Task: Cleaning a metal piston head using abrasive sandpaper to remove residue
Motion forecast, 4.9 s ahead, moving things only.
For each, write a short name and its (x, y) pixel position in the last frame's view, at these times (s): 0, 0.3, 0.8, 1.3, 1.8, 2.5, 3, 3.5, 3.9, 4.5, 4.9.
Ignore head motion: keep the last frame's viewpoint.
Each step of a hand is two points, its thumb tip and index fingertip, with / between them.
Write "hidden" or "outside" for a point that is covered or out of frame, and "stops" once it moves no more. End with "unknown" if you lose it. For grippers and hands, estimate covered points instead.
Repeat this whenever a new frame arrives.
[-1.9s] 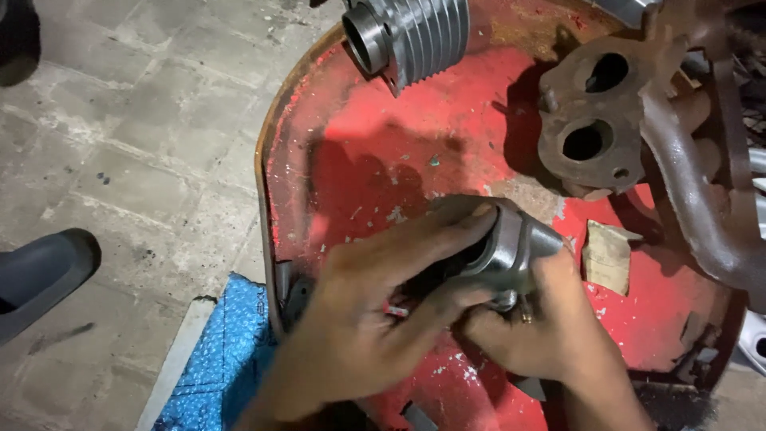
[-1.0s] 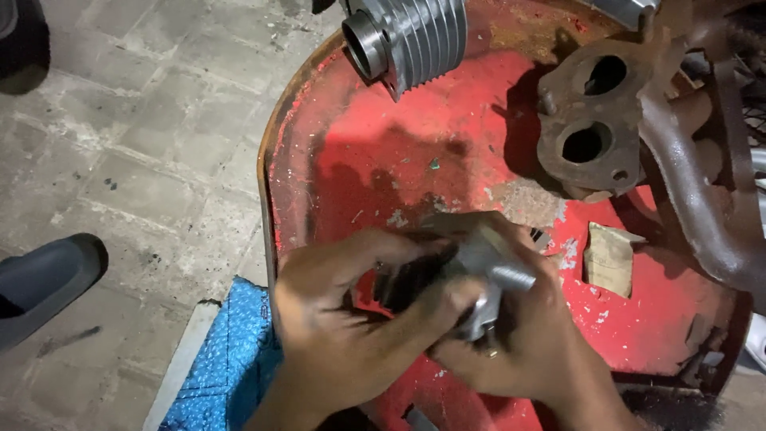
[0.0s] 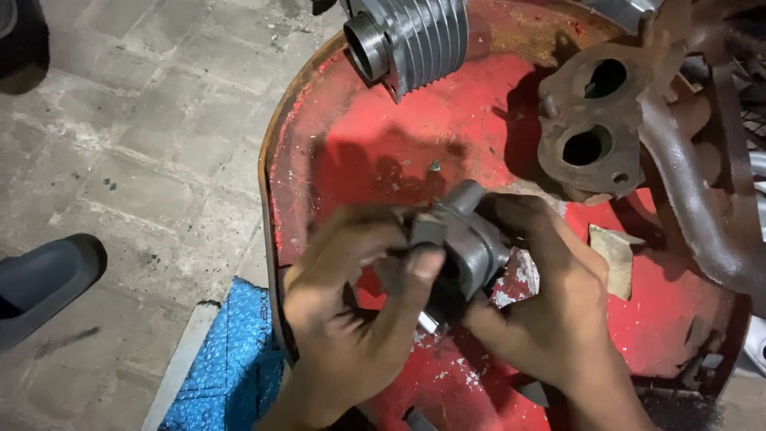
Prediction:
dark folded sandpaper strip: (426, 233) (435, 278) (444, 293) (450, 269) (455, 272) (483, 298) (488, 319) (496, 303) (500, 303) (521, 300) (504, 306)
left hand: (427, 252)/(416, 245) (441, 296)/(416, 285) (458, 297)/(412, 287) (467, 280)/(464, 190) (477, 283)/(451, 194) (490, 316)/(461, 208) (493, 319)/(466, 209) (496, 326)/(461, 208) (493, 325)/(463, 206) (519, 325)/(461, 214) (512, 336)/(468, 215)
right hand: (471, 282)/(491, 208) (459, 288)/(502, 190) (456, 299)/(495, 194) (474, 286)/(497, 193) (467, 282)/(484, 198) (477, 293)/(489, 206) (480, 299)/(485, 204) (498, 303)/(489, 206) (477, 300)/(492, 208) (487, 292)/(497, 209) (504, 302)/(491, 209)

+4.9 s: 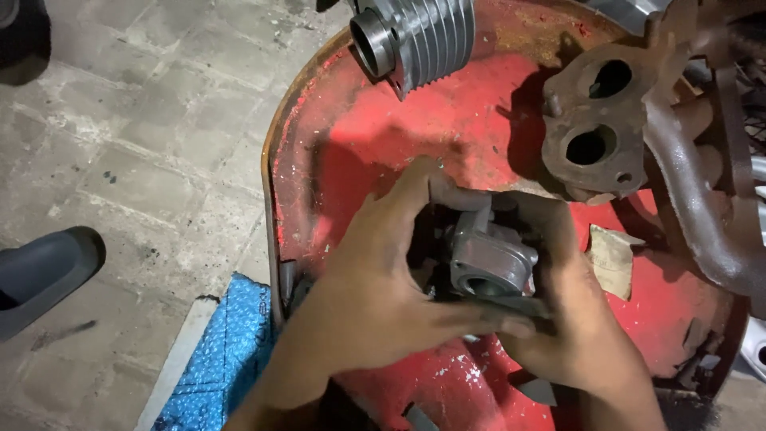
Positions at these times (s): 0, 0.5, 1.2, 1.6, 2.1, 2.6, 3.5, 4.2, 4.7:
grey metal carburetor-like engine part: (481, 251) (479, 247) (468, 245) stops
dark folded sandpaper strip: (515, 305) (518, 296) (516, 269) (478, 239) (501, 247) (529, 283) (467, 254) (462, 303) (443, 300)
left hand: (522, 336)/(479, 215) (528, 324)/(470, 216) (516, 296)/(474, 217) (521, 279)/(456, 241) (516, 291)/(458, 211) (516, 310)/(473, 206) (475, 267)/(472, 206) (475, 295)/(444, 315) (431, 310)/(425, 322)
right hand: (508, 303)/(498, 210) (510, 297)/(496, 215) (493, 291)/(491, 202) (472, 283)/(489, 204) (478, 289)/(492, 204) (482, 284)/(495, 204) (473, 283)/(493, 202) (480, 289)/(491, 195) (465, 292)/(488, 193)

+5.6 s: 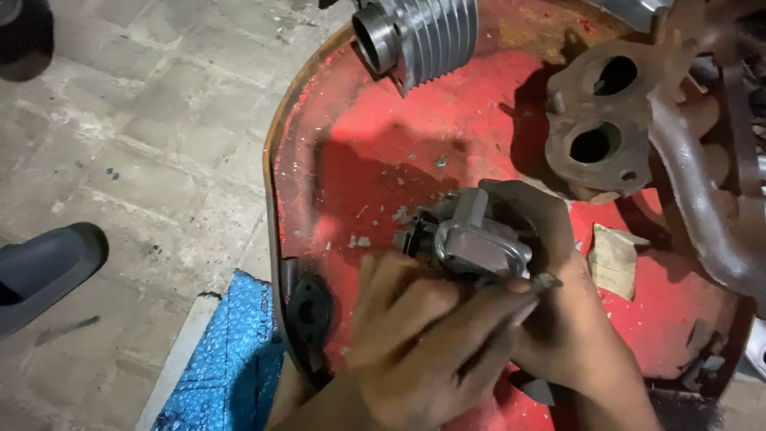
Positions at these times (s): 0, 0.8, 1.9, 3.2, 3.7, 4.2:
grey metal carburetor-like engine part: (469, 243) (476, 252) (479, 255) (499, 251) (480, 243) (414, 241)
dark folded sandpaper strip: (521, 293) (505, 288) (461, 263) (491, 242) (498, 199) (536, 228)
left hand: (528, 298)/(529, 280) (499, 287)/(476, 200) (453, 259)/(470, 217) (487, 247)/(513, 196) (479, 221)/(490, 168) (532, 243)/(506, 254)
right hand: (475, 290)/(498, 197) (483, 284)/(494, 196) (484, 295)/(501, 194) (470, 258)/(521, 194) (448, 283)/(492, 161) (568, 245)/(518, 209)

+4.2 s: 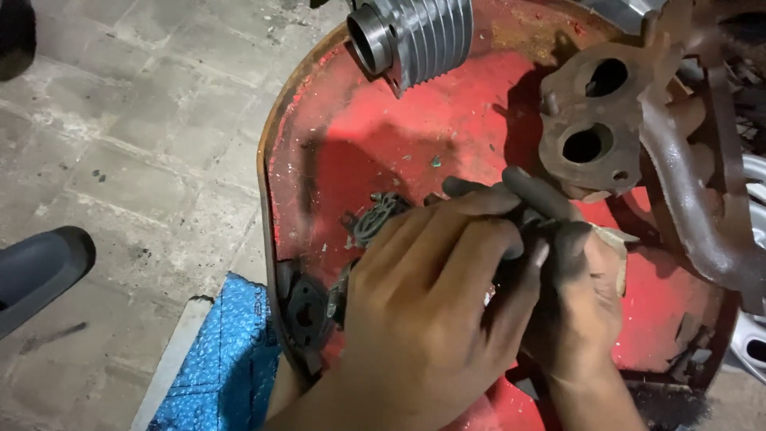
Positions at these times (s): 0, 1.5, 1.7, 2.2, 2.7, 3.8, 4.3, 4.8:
grey metal carburetor-like engine part: (413, 239) (373, 210) (387, 200) (425, 218) (454, 232) (451, 231) (449, 231) (445, 230)
dark folded sandpaper strip: (533, 225) (508, 219) (502, 208) (484, 249) (498, 273) (494, 265) (499, 272) (488, 273)
left hand: (530, 239)/(504, 251) (403, 228)/(416, 202) (385, 224)/(384, 164) (441, 250)/(421, 189) (529, 287)/(495, 170) (511, 253)/(497, 154) (509, 279)/(490, 157) (497, 274)/(485, 156)
right hand: (563, 241)/(512, 207) (527, 209)/(532, 187) (533, 205)/(538, 206) (491, 254)/(520, 228) (512, 263)/(516, 196) (507, 264)/(518, 216) (508, 273)/(510, 226) (498, 271)/(503, 230)

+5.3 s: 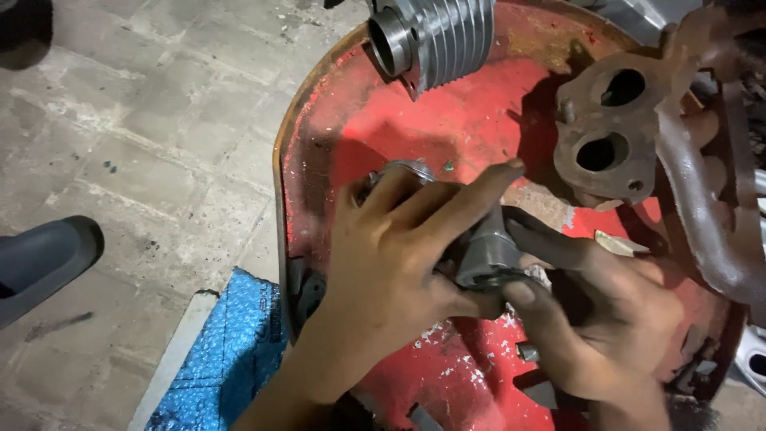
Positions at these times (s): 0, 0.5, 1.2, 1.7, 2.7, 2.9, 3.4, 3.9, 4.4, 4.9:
grey metal carburetor-like engine part: (464, 237) (461, 240) (470, 238) (469, 243) (469, 242) (468, 242) (470, 245) (470, 243) (475, 247) (479, 250)
dark folded sandpaper strip: (509, 280) (490, 285) (506, 283) (514, 280) (513, 283) (509, 284) (517, 287) (512, 288) (506, 286) (520, 292)
left hand: (539, 293)/(511, 168) (494, 294)/(510, 178) (540, 304)/(517, 175) (523, 277)/(517, 184) (538, 328)/(520, 183) (533, 332)/(520, 180) (521, 296)/(528, 184) (521, 339)/(519, 182) (522, 270)/(530, 192) (538, 345)/(531, 190)
right hand: (516, 277)/(525, 235) (502, 285)/(527, 233) (515, 283)/(533, 247) (516, 277)/(538, 258) (512, 280)/(537, 254) (516, 277)/(537, 253) (515, 281)/(540, 267) (517, 285)/(540, 277) (500, 287)/(544, 283) (529, 288)/(544, 278)

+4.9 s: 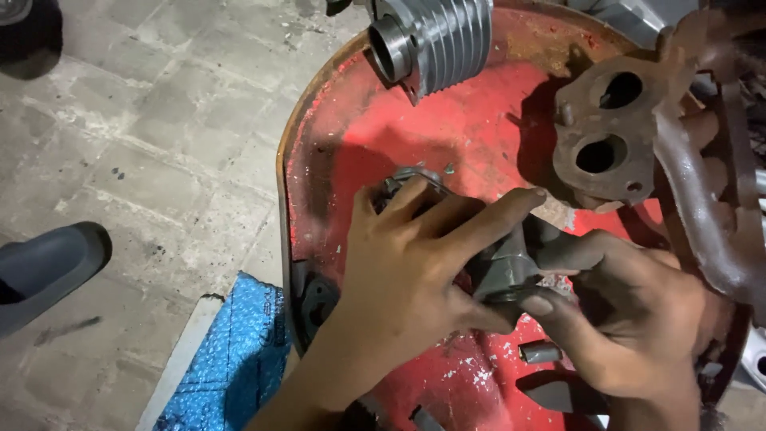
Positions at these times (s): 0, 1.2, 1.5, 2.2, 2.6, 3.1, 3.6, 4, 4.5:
grey metal carburetor-like engine part: (479, 251) (482, 244) (484, 241) (493, 243) (495, 248) stops
dark folded sandpaper strip: (521, 293) (509, 287) (510, 286) (517, 287) (506, 283) (527, 295) (502, 279) (520, 294) (527, 294)
left hand: (536, 344)/(530, 192) (512, 274)/(535, 189) (510, 272)/(534, 186) (560, 266)/(536, 187) (559, 290)/(540, 195) (559, 343)/(540, 193) (524, 245)/(541, 196) (570, 300)/(539, 193) (562, 265)/(546, 202)
right hand: (529, 290)/(545, 280) (493, 287)/(542, 267) (486, 284)/(545, 268) (496, 288)/(544, 259) (496, 290)/(545, 275) (538, 290)/(559, 288) (490, 289)/(553, 264) (549, 297)/(550, 256) (542, 290)/(557, 287)

